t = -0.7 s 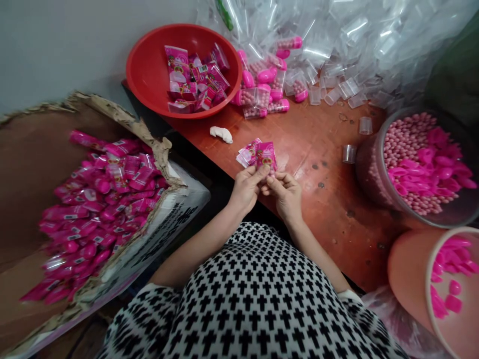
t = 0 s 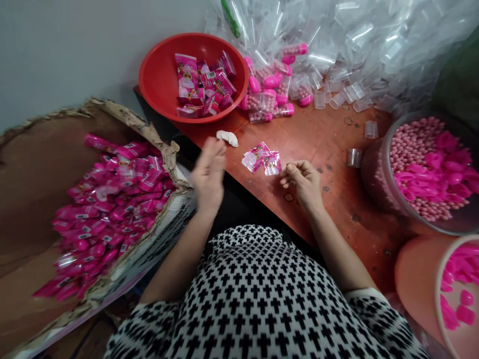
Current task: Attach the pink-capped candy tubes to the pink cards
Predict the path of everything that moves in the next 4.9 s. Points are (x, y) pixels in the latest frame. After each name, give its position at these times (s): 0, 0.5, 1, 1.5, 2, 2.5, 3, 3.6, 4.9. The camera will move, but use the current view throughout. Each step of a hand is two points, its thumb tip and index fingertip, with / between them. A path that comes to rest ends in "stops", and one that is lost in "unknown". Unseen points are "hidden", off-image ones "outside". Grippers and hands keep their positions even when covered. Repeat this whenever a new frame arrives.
pink printed card sleeve: hidden (264, 155) (264, 154) (250, 160) (243, 156) (238, 155) (248, 154) (255, 146) (100, 160)
pink-capped candy tube: (283, 111) (283, 111) (283, 111) (282, 107) (299, 126) (293, 134) (268, 166) (269, 166) (111, 162)
left hand: (215, 160)/(219, 142) (274, 167)/(277, 160) (270, 159)/(268, 165) (254, 160)/(249, 167) (242, 154)/(240, 159) (239, 149)/(240, 152) (249, 149)/(249, 152) (266, 150)/(261, 154) (158, 147)/(172, 140)
right hand: (287, 164)/(289, 168) (287, 158)/(289, 159) (273, 150)/(281, 143) (280, 117)/(280, 112) (313, 121)/(308, 115) (290, 136)/(294, 141) (268, 172)/(273, 173) (266, 174)/(272, 173) (292, 152)/(293, 155)

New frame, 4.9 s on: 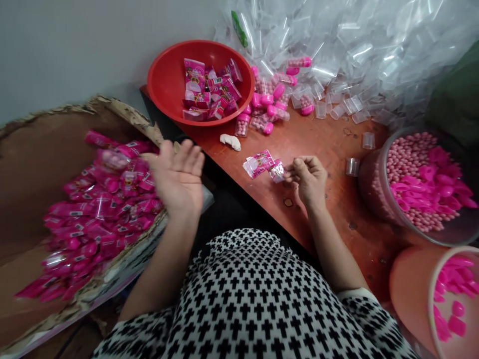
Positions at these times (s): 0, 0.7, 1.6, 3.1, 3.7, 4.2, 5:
pink printed card sleeve: (262, 162) (265, 158) (253, 163) (260, 155) (264, 151) (269, 146) (275, 148)
pink-capped candy tube: hidden hidden (275, 113) (277, 174) stops
left hand: (166, 148)/(180, 141) (285, 180)/(289, 174) (256, 168)/(256, 171) (264, 155)/(264, 158) (278, 158)/(274, 167) (283, 160)/(277, 170) (288, 165)/(282, 172)
right hand: (295, 159)/(296, 162) (285, 164)/(289, 160) (274, 124)/(272, 116) (278, 180)/(275, 181) (275, 180)/(272, 178) (277, 175)/(273, 177) (277, 176)/(273, 181)

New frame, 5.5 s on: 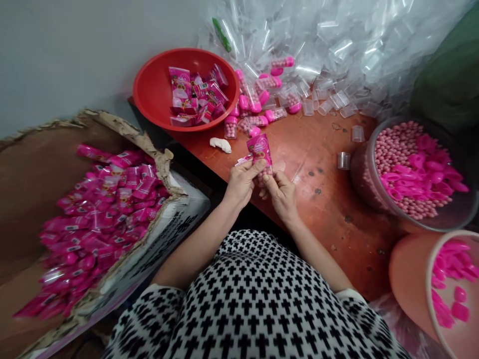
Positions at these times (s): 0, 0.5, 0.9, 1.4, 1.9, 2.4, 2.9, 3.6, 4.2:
pink printed card sleeve: (259, 149) (256, 156) (196, 148) hidden hidden hidden hidden hidden hidden
pink-capped candy tube: (263, 170) (260, 175) (214, 158) hidden hidden hidden hidden hidden hidden
pink printed card sleeve: hidden hidden (251, 162) (251, 162) (262, 157) (247, 168) (231, 167) (240, 161) (247, 153)
pink-capped candy tube: (250, 129) (250, 129) (250, 129) (250, 129) (250, 129) (250, 133) (253, 150) (258, 177) (260, 174)
left hand: (271, 162)/(269, 170) (265, 167)/(264, 172) (205, 160)/(219, 165) (253, 166)/(255, 160) (256, 167)/(256, 157) (249, 171)/(249, 175) (230, 160)/(228, 169) (240, 156)/(241, 161) (258, 161)/(254, 166)
right hand: (265, 175)/(263, 176) (267, 180)/(270, 175) (257, 173)/(260, 174) (273, 165)/(276, 172) (258, 159)/(265, 153) (250, 139)/(244, 137) unknown

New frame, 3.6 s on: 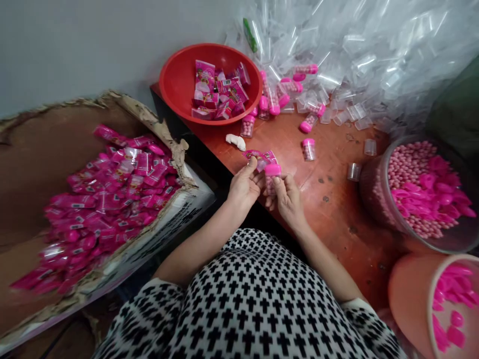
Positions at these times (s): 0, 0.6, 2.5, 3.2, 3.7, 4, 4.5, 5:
pink printed card sleeve: (256, 160) (267, 152) hidden hidden hidden hidden hidden hidden
pink printed card sleeve: hidden hidden (268, 162) (271, 160) (267, 166) (257, 167) (250, 157) (261, 154)
pink-capped candy tube: (308, 150) (308, 150) (308, 150) (308, 150) (308, 150) (308, 150) (312, 147) (277, 176)
left hand: (257, 154)/(256, 160) (277, 161)/(271, 166) unknown
right hand: (274, 179)/(271, 180) (275, 177)/(274, 177) (293, 165)/(291, 173) (279, 159)/(283, 158) (269, 158)/(277, 149) (273, 159)/(279, 151) (307, 153)/(307, 158) (274, 180)/(273, 185)

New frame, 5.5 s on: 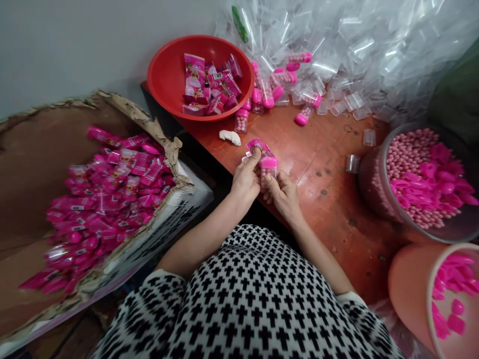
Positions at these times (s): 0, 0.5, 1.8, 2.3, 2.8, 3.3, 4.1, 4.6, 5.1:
pink printed card sleeve: (258, 151) (263, 144) (209, 137) hidden hidden hidden hidden hidden hidden
pink-capped candy tube: (268, 171) (271, 170) (227, 150) hidden hidden hidden hidden hidden hidden
pink printed card sleeve: hidden hidden (261, 157) (261, 157) (260, 156) (267, 153) (253, 160) (247, 160) (252, 156)
pink-capped candy tube: (304, 116) (304, 116) (304, 116) (304, 116) (304, 116) (304, 116) (304, 117) (297, 146) (271, 172)
left hand: (262, 145)/(261, 155) (276, 155)/(269, 169) (214, 153)/(229, 157) (259, 164)/(265, 155) (263, 166)/(262, 154) (266, 162)/(263, 150) (255, 157)/(251, 162) (247, 154)/(246, 155) (254, 150)/(253, 154)
right hand: (266, 174)/(267, 181) (270, 174)/(269, 179) (264, 172)/(273, 168) (270, 173)/(266, 166) (277, 160)/(273, 156) (271, 153)/(276, 147) (306, 116)/(298, 113) (286, 156)/(295, 151) (267, 174)/(268, 178)

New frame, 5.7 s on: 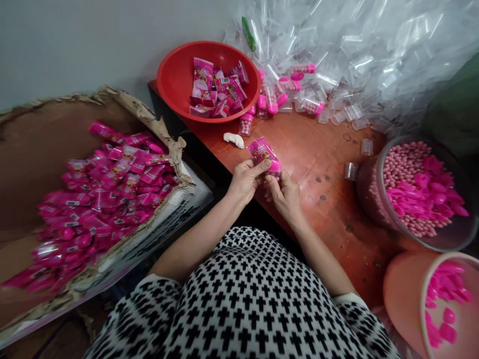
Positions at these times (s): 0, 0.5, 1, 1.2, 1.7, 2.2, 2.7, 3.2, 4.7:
pink printed card sleeve: (262, 152) (270, 148) (272, 150) (276, 153) (268, 160) hidden hidden hidden hidden
left hand: (274, 160)/(269, 163) (276, 161)/(271, 170) (279, 164)/(274, 171) (282, 165)/(277, 173) (278, 174)/(274, 180) (229, 156)/(227, 143) (259, 162)/(262, 161) (249, 150)/(247, 140) (253, 166)/(254, 172)
right hand: (267, 176)/(271, 183) (270, 174)/(268, 178) (270, 173)/(268, 180) (273, 172)/(270, 178) (275, 173)/(280, 172) (285, 158)/(286, 166) (273, 161)/(275, 170) (274, 165)/(276, 173) (252, 153)/(259, 148)

